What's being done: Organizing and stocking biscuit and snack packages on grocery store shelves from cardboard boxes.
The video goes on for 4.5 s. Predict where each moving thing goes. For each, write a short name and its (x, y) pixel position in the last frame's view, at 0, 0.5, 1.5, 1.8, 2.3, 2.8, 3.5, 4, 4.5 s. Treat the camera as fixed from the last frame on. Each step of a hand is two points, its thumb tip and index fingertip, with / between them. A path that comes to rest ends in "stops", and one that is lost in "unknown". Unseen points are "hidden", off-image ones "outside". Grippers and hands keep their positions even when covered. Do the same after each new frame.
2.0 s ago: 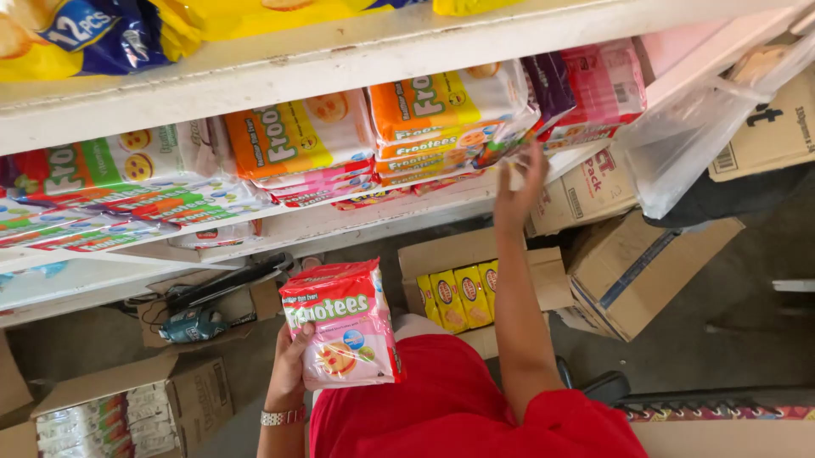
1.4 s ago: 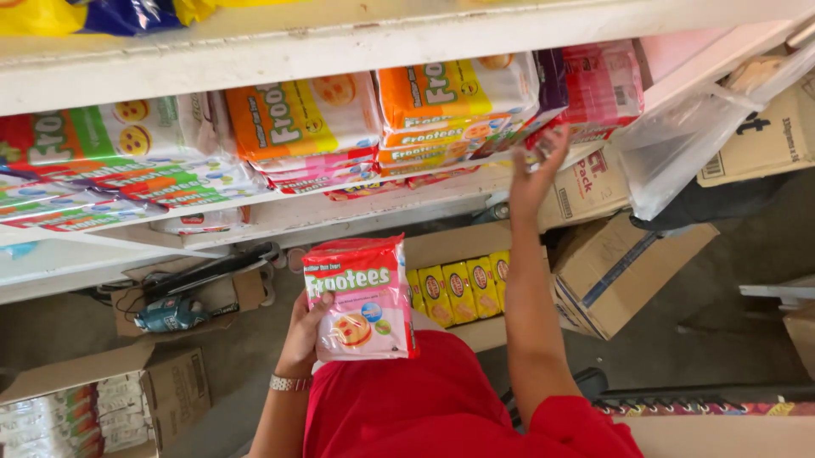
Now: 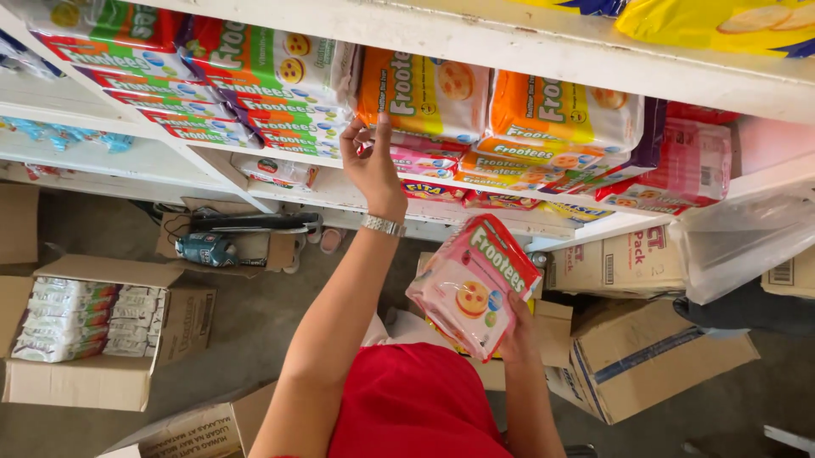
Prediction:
pink and red Frootees biscuit pack: (474, 286) (489, 267) (438, 133) (436, 103) (418, 111) (423, 111) (443, 115) stops
orange Frootees biscuit pack: (422, 97) (429, 106) (281, 276) (294, 278) (333, 279) (352, 288) (492, 293) (505, 288) (601, 238)
left hand: (381, 120)/(369, 123) (397, 147)/(391, 158) (251, 301)/(241, 310) (283, 300)/(270, 302) (312, 292)/(301, 293) (315, 289)/(304, 293) (430, 295)/(432, 256) (451, 301)/(455, 277) (500, 237)/(496, 180)
right hand: (513, 295)/(494, 278) (525, 276)/(496, 255) (453, 181)/(459, 171) (470, 156)/(466, 155) (426, 135)/(423, 107) (414, 137)/(413, 105) (515, 309)/(528, 269) (532, 296)/(522, 279) (658, 272)/(651, 244)

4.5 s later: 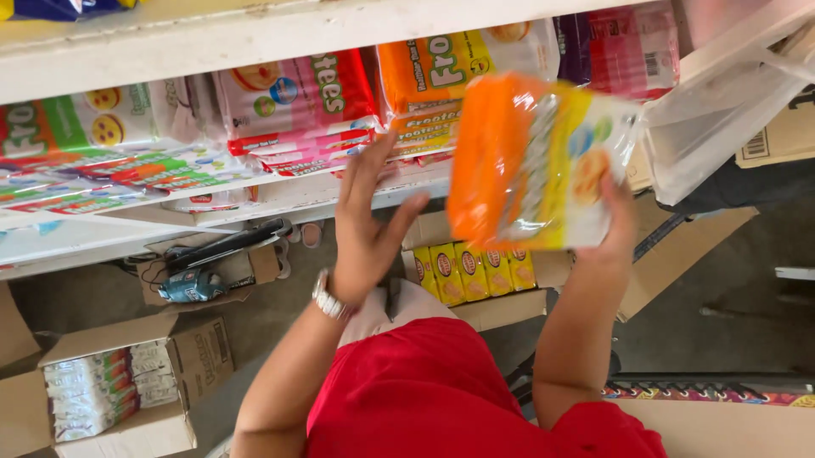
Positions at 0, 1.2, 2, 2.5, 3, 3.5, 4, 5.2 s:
orange Frootees biscuit pack: (541, 163) (620, 101) (605, 84) (594, 88) (574, 95) (453, 67) (466, 88) (466, 88)
orange Frootees biscuit pack: (466, 61) (471, 66) (447, 70) (445, 68) (387, 122) (287, 173) (432, 210) (476, 56)
left hand: (422, 202)/(393, 144) (421, 109)/(417, 95) (424, 110)/(407, 79) (403, 105)/(409, 101) (338, 168)/(326, 175) (217, 232)/(216, 251) (370, 268)/(359, 279) (412, 98)/(392, 61)
right hand: (610, 179)/(599, 150) (683, 121)/(650, 88) (676, 87)/(644, 58) (661, 95)/(625, 62) (645, 102)/(618, 79) (529, 25)/(530, 2) (571, 278)/(497, 186) (589, 13)/outside

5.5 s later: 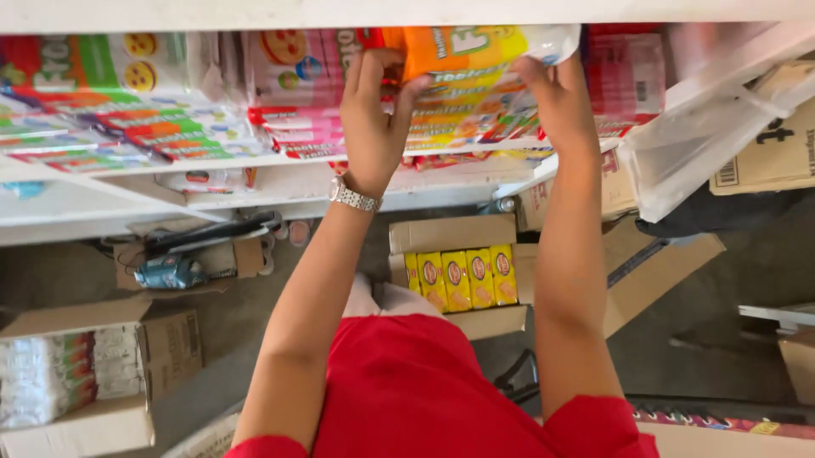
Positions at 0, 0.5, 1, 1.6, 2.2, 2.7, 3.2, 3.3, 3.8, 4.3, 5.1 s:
orange Frootees biscuit pack: (484, 48) (484, 53) (472, 44) (471, 51) stops
pink and red Frootees biscuit pack: (624, 76) (624, 76) (624, 76) (624, 76) (624, 76) (605, 77) (663, 72) (659, 79) (590, 211) (349, 239) (287, 68)
left hand: (423, 76)/(398, 64) (411, 88)/(392, 65) (414, 79)/(396, 63) (411, 72)/(388, 62) (392, 147)/(365, 133) (377, 225)/(373, 214) (403, 195)/(395, 176) (426, 208)/(420, 185) (532, 267)/(519, 184) (354, 309)/(297, 261) (245, 115)/(227, 102)
right hand: (522, 65)/(529, 44) (514, 84)/(535, 48) (521, 64)/(541, 41) (504, 86)/(545, 65) (585, 119)/(606, 106) (557, 135)/(554, 123) (661, 112)/(688, 111) (661, 120)/(688, 119) (636, 267)/(669, 246) (438, 258)/(441, 216) (376, 110)/(389, 82)

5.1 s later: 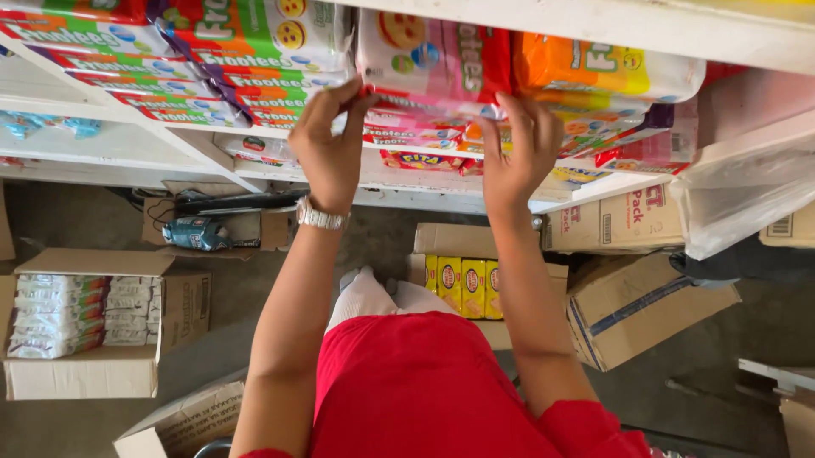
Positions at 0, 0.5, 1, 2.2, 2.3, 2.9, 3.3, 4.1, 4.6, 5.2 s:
pink and red Frootees biscuit pack: (660, 140) (660, 140) (660, 140) (660, 140) (660, 140) (677, 148) (627, 247) (430, 217) (426, 205) (424, 94)
left hand: (365, 98)/(355, 83) (366, 108)/(348, 91) (350, 104)/(341, 100) (371, 149)/(369, 128) (384, 172)/(382, 157) (434, 202)/(441, 190) (488, 262)/(492, 235) (371, 213)/(402, 206) (383, 262)/(353, 207) (365, 169)/(342, 115)
right hand: (483, 115)/(509, 91) (463, 129)/(464, 121) (484, 121)/(474, 112) (569, 180)/(585, 170) (614, 189)/(629, 182) (647, 165)/(644, 164) (587, 267)/(614, 273) (496, 240)/(480, 208) (469, 262)/(473, 230) (476, 166)/(494, 128)

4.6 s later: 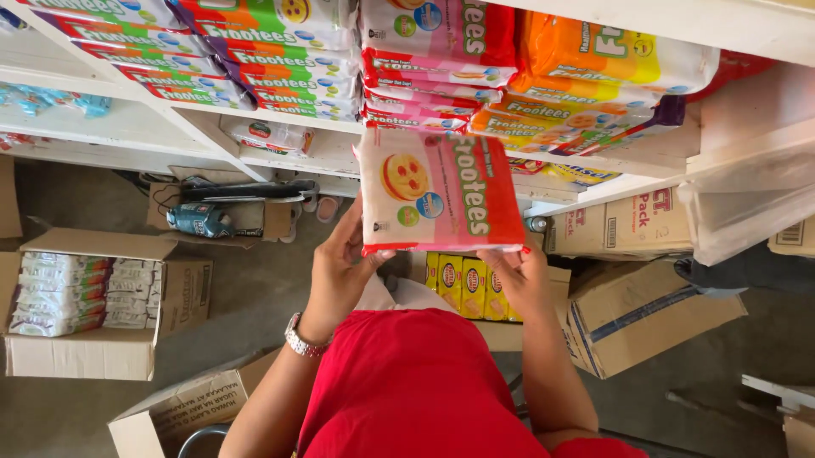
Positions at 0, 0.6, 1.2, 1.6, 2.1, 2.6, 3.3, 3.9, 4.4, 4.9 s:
pink and red Frootees biscuit pack: (439, 36) (439, 36) (439, 36) (439, 36) (439, 36) (442, 36) (417, 69) (230, 164) (384, 106) (436, 57)
pink and red Frootees biscuit pack: (439, 191) (445, 71) (461, 56) (480, 37) (465, 87) (469, 227) (469, 235) (438, 38) (440, 68) (440, 68)
left hand: (391, 250)/(363, 191) (378, 152)/(357, 93) (392, 113)/(369, 56) (420, 95)/(378, 3) (363, 76)/(361, 22) (377, 52)/(374, 47) (374, 98)/(329, 73) (180, 246)/(165, 206) (322, 148)/(293, 127) (389, 99)/(352, 75)
right hand: (480, 255)/(485, 223) (493, 154)/(515, 116) (543, 109)/(549, 91) (551, 81)/(544, 80) (524, 148)/(543, 100) (532, 247)/(517, 213) (535, 234)/(526, 192) (486, 98)/(512, 67) (480, 134)/(495, 91) (473, 136)/(528, 66)

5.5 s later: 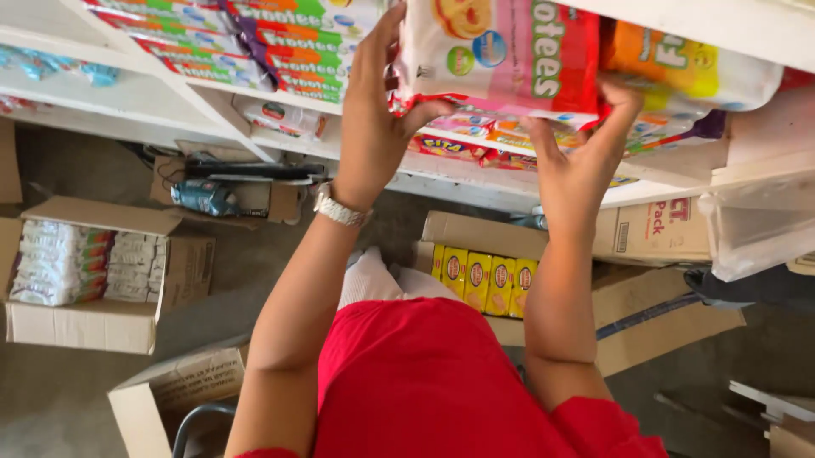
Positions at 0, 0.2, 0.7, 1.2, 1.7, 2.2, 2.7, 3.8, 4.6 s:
pink and red Frootees biscuit pack: (500, 57) (506, 69) (496, 31) (503, 30) (508, 43) (500, 51) (499, 44) (490, 59) (515, 55)
left hand: (460, 108)/(396, 13) (453, 134)/(409, 16) (430, 59)/(406, 16) (426, 54)/(412, 38) (422, 8)/(418, 3) (432, 41)/outside (422, 54)/(409, 2) (415, 58)/(405, 47) (435, 70)/(412, 32)
right hand: (523, 115)/(592, 85) (483, 135)/(517, 82) (511, 92)/(515, 42) (527, 59)/(540, 50) (580, 86)/(606, 58) (582, 87)/(584, 84) (587, 69)/(575, 61) (552, 92)/(555, 103) (623, 99)/(615, 100)

